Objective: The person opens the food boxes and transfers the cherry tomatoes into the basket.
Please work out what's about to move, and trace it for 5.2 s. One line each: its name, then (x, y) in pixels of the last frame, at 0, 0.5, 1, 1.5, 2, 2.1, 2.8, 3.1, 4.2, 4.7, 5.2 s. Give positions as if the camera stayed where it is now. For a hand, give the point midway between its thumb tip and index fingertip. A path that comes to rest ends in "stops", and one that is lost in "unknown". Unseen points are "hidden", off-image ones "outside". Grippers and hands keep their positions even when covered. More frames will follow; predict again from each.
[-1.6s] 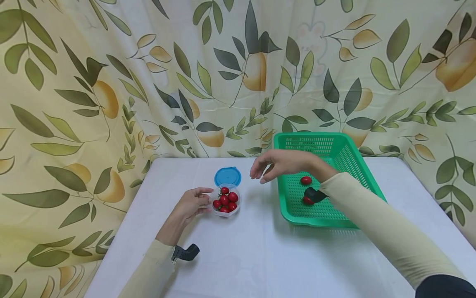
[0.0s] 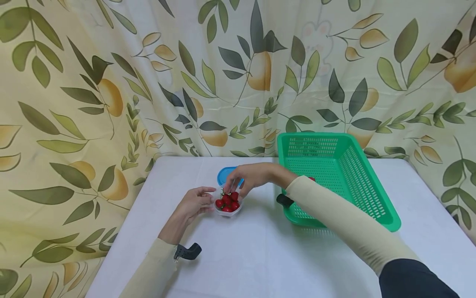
red cherry tomato: (227, 199) (227, 199) (227, 199) (228, 202) (228, 204) (228, 204) (226, 204) (222, 201) (246, 176) (265, 172) (286, 168)
right hand: (239, 195) (237, 197) (236, 199) (237, 202) (236, 206) (236, 206) (235, 205) (233, 203) (253, 180) (272, 175) (292, 172)

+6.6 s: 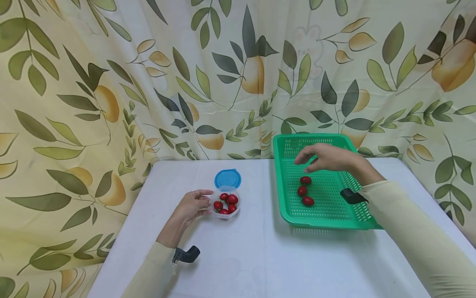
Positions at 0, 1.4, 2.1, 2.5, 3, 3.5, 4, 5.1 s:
right hand: (308, 168) (259, 185) (242, 193) (236, 199) (231, 204) (232, 206) stops

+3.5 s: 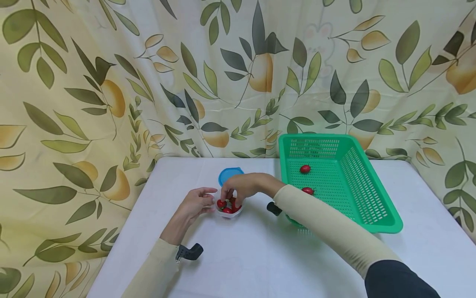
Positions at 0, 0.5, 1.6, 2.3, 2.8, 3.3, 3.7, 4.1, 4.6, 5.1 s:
red cherry tomato: (233, 200) hidden (231, 204) (231, 200) (238, 196) (246, 192) (257, 190) (267, 187) (280, 182) (292, 178)
right hand: (237, 205) (237, 208) (238, 206) (239, 202) (245, 197) (254, 194) (264, 191) (274, 189) (286, 183) (299, 179)

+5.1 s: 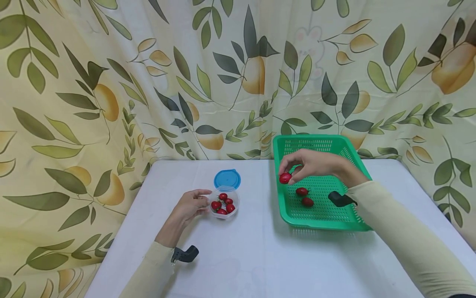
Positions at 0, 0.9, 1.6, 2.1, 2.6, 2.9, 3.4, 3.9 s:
red cherry tomato: (285, 178) (301, 171) (290, 184) stops
right hand: (293, 180) (310, 173) (306, 170) (291, 172) (269, 176) (259, 180) (246, 187) (238, 193)

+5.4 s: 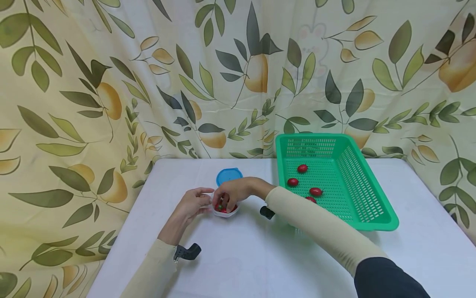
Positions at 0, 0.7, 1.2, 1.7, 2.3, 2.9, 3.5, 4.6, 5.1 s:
red cherry tomato: (219, 206) (220, 208) (219, 208) (219, 208) (220, 205) (222, 202) (226, 199) (241, 193) (252, 188)
right hand: (228, 209) (228, 209) (227, 209) (227, 209) (228, 206) (230, 203) (233, 201) (248, 194) (259, 190)

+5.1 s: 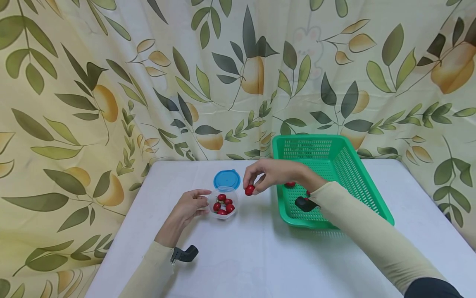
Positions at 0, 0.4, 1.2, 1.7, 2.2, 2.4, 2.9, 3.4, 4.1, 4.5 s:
red cherry tomato: (249, 190) (260, 187) (285, 180) (297, 177) (305, 171) (300, 196) (300, 196) (300, 196) (300, 196) hidden
right hand: (257, 191) (268, 187) (292, 183) (305, 179) (315, 170) (316, 165) (303, 166) (285, 170) (265, 176) (252, 181)

